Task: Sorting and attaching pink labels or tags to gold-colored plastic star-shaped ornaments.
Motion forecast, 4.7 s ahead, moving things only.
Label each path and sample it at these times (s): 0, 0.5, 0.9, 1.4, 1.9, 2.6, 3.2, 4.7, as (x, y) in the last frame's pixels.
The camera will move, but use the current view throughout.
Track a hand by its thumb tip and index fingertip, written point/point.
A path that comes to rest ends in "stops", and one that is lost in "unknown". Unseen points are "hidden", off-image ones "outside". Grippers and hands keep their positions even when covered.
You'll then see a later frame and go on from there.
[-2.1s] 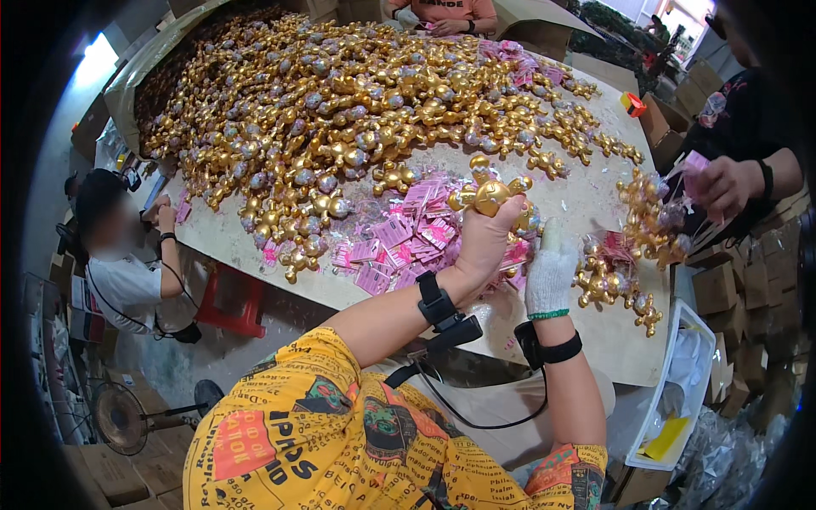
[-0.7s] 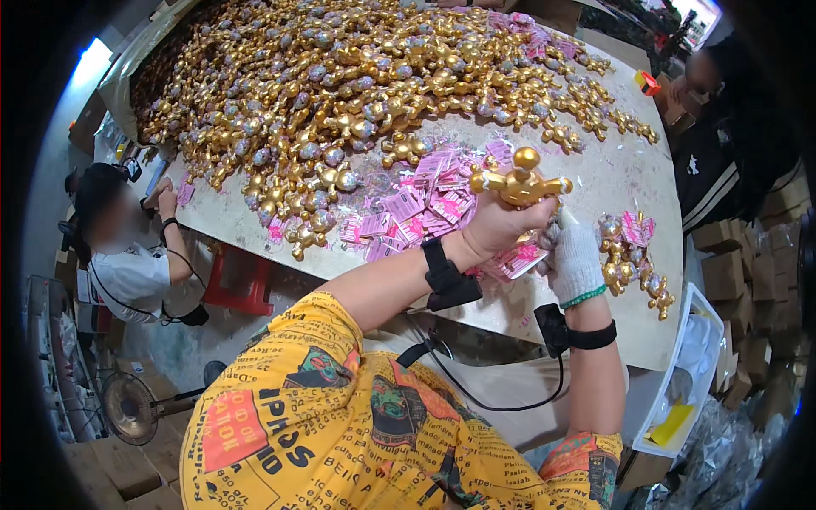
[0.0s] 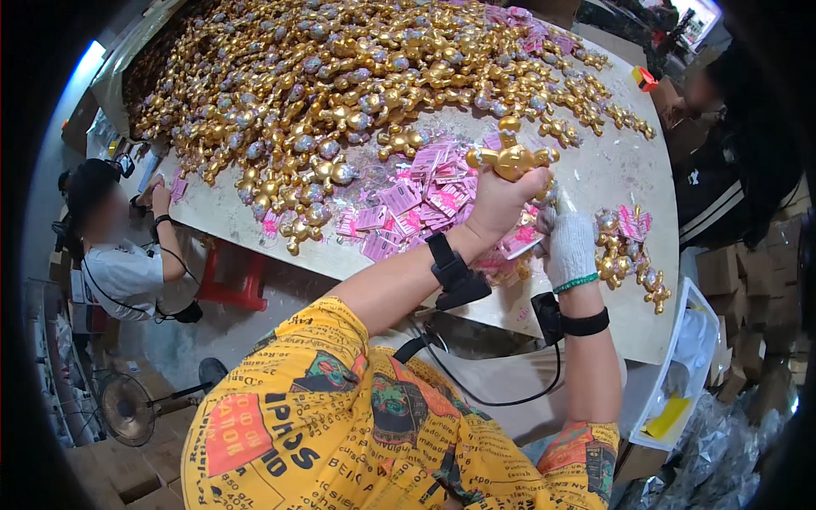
gold bear-shaped ornament: (514, 163) (517, 152) (515, 148) (522, 151) (516, 154) (515, 156) (521, 154) (523, 190)
bunch of pink tags with gold ornaments: (518, 245) (526, 228) (523, 228) (518, 245) (526, 234) (530, 234) (531, 242) (533, 254)
left hand: (545, 174)/(547, 173) (541, 155)/(541, 157) (542, 155)/(541, 155) (551, 166)/(549, 165) (544, 160)/(546, 161) (541, 157)/(538, 157) (547, 156)/(548, 158) (558, 196)/(552, 201)
right hand: (557, 190)/(542, 207) (569, 191)/(555, 204) (569, 189)/(555, 210) (569, 194)/(552, 209) (574, 192)/(559, 204) (575, 192)/(557, 209) (582, 191)/(557, 189) (553, 218)/(552, 212)

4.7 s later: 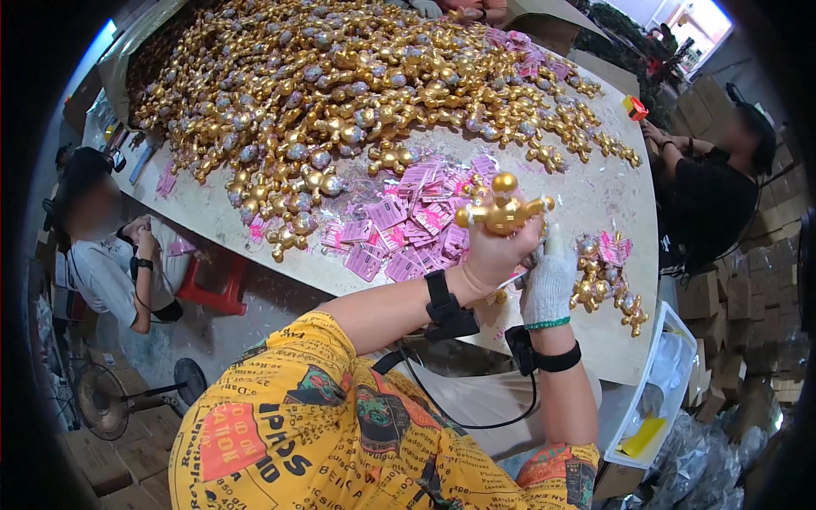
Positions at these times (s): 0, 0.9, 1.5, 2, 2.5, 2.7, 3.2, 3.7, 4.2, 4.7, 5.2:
gold bear-shaped ornament: (506, 213) (469, 167) (450, 165) (447, 169) (452, 170) (453, 172) (453, 173) (459, 176) (463, 175) (490, 174) (494, 166)
bunch of pink tags with gold ornaments: (513, 275) (498, 237) (489, 244) (489, 243) (493, 245) (491, 247) (493, 249) (491, 250) (495, 251) (497, 252) (495, 245)
left hand: (540, 220)/(533, 224) (490, 167)/(490, 174) (465, 158)/(468, 165) (461, 160)/(463, 168) (466, 162)/(469, 169) (469, 163)/(471, 172) (470, 165)/(474, 175) (477, 165)/(478, 177) (481, 164)/(483, 175) (510, 171)/(514, 179) (516, 163)/(520, 172)
right hand: (534, 241)/(533, 235) (669, 272)/(677, 268) (676, 342)/(696, 340) (665, 340)/(684, 335) (655, 337)/(672, 330) (652, 335)/(669, 326) (645, 309)/(662, 297) (647, 322)/(666, 304) (628, 321)/(643, 303) (584, 259)/(589, 241) (536, 219)/(528, 219)

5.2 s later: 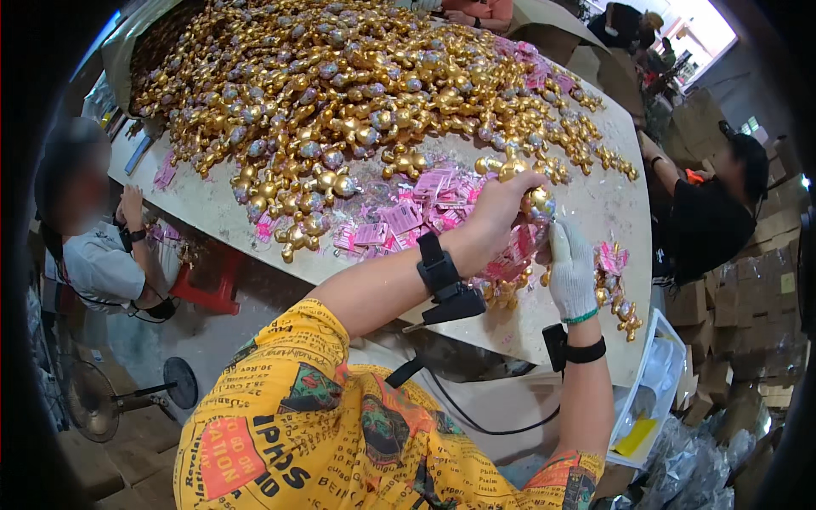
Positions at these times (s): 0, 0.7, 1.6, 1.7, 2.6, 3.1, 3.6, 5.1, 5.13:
gold bear-shaped ornament: (518, 177) (577, 143) hidden hidden hidden hidden hidden hidden hidden
gold bear-shaped ornament: hidden hidden hidden hidden hidden (412, 162) (407, 144) (512, 179) (511, 178)
bunch of pink tags with gold ornaments: (515, 252) (553, 220) (546, 208) (548, 207) (542, 217) (523, 233) (522, 236) (518, 244) (517, 244)
left hand: (540, 176)/(541, 185) (579, 172)/(574, 163) (553, 168)/(559, 172) (555, 170)/(561, 174) (505, 157)/(507, 162) (406, 166)/(413, 151) (409, 135)/(402, 134) (532, 181)/(533, 187) (533, 182)/(534, 188)
right hand: (554, 230)/(545, 229) (622, 165)/(604, 174) (566, 229)/(559, 225) (559, 232)/(554, 228) (596, 178)/(586, 162) (575, 186)/(558, 178) (562, 195)/(547, 187) (554, 215)/(539, 219) (554, 217)/(540, 220)

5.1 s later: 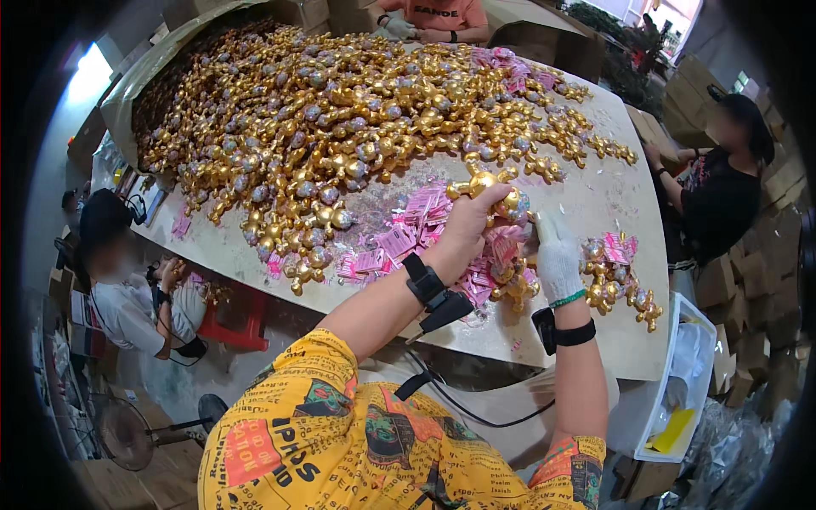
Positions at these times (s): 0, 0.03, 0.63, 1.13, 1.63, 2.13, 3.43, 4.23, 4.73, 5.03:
gold bear-shaped ornament: (487, 187) (486, 187) (499, 190) (502, 197) (503, 190) (497, 182) (500, 196) (509, 221) (527, 166) hidden
bunch of pink tags with gold ornaments: (507, 251) (507, 251) (517, 252) (516, 262) (517, 261) (515, 261) (519, 279) (521, 282) (535, 255) (519, 225)
left hand: (506, 185)/(511, 191) (507, 186)/(512, 192) (521, 190)/(523, 195) (533, 208)/(533, 206) (524, 193)/(526, 196) (521, 185)/(522, 188) (537, 213)/(531, 214) (548, 234)/(546, 224) (542, 252)/(540, 233) (536, 182)/(543, 195)
right hand: (538, 215)/(526, 222) (539, 217)/(527, 222) (548, 215)/(534, 229) (537, 237)/(541, 215) (560, 216)/(542, 232) (554, 216)/(541, 234) (550, 222)/(535, 234) (543, 235)/(544, 227) (567, 186)/(550, 197) (578, 198)/(559, 196)

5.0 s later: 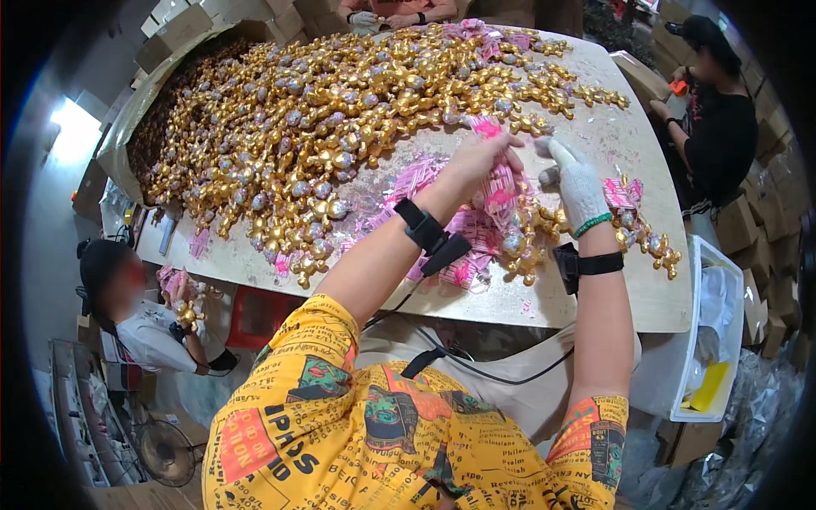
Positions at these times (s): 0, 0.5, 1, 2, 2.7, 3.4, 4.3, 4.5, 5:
bunch of pink tags with gold ornaments: (501, 181) (498, 157) (495, 161) (496, 178) (510, 219) (503, 209) (500, 200) stops
left hand: (508, 135)/(520, 147) (496, 106)/(510, 113) (488, 104)/(504, 109) (482, 116)/(502, 131) (526, 173)/(520, 160) (520, 156)/(528, 170) (334, 219)/(328, 200) (334, 217)/(336, 198) (371, 229)/(356, 198)
right hand: (555, 142)/(537, 145) (519, 186)/(520, 175) (517, 186)/(514, 178) (543, 170)/(535, 152) (543, 162)/(531, 152) (531, 163)/(527, 150) (561, 152)/(550, 149) (560, 152)/(544, 152) (560, 157)/(544, 157)

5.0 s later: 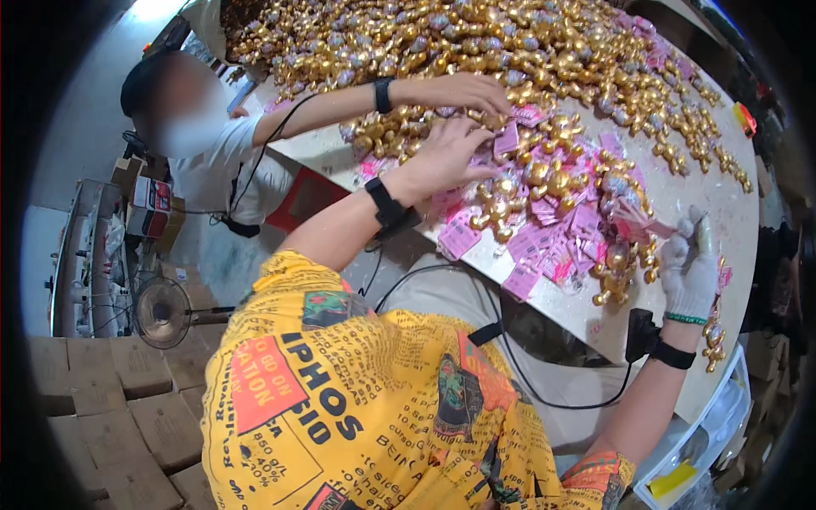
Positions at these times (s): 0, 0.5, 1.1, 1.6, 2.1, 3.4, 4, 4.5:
gold bear-shaped ornament: hidden hidden (436, 123) (436, 123) (468, 123) (627, 211) (606, 191) (598, 198)
bunch of pink tags with gold ornaments: (631, 223) (626, 229) (631, 226) (627, 223) (628, 222) (615, 251) (620, 230) (624, 239)
left hand: (492, 176)/(489, 136) (500, 266)/(535, 215) (520, 264)/(554, 237) (463, 153)/(466, 129) (481, 135)/(480, 107) (603, 212)/(623, 197) (586, 202)/(598, 169) (589, 215)/(598, 182)
right hand: (703, 220)/(691, 209) (694, 215)/(680, 206) (698, 219)/(684, 210) (686, 218)/(676, 209) (687, 216)/(676, 209) (641, 207)/(625, 226) (644, 220)/(642, 221) (673, 221)/(658, 217)

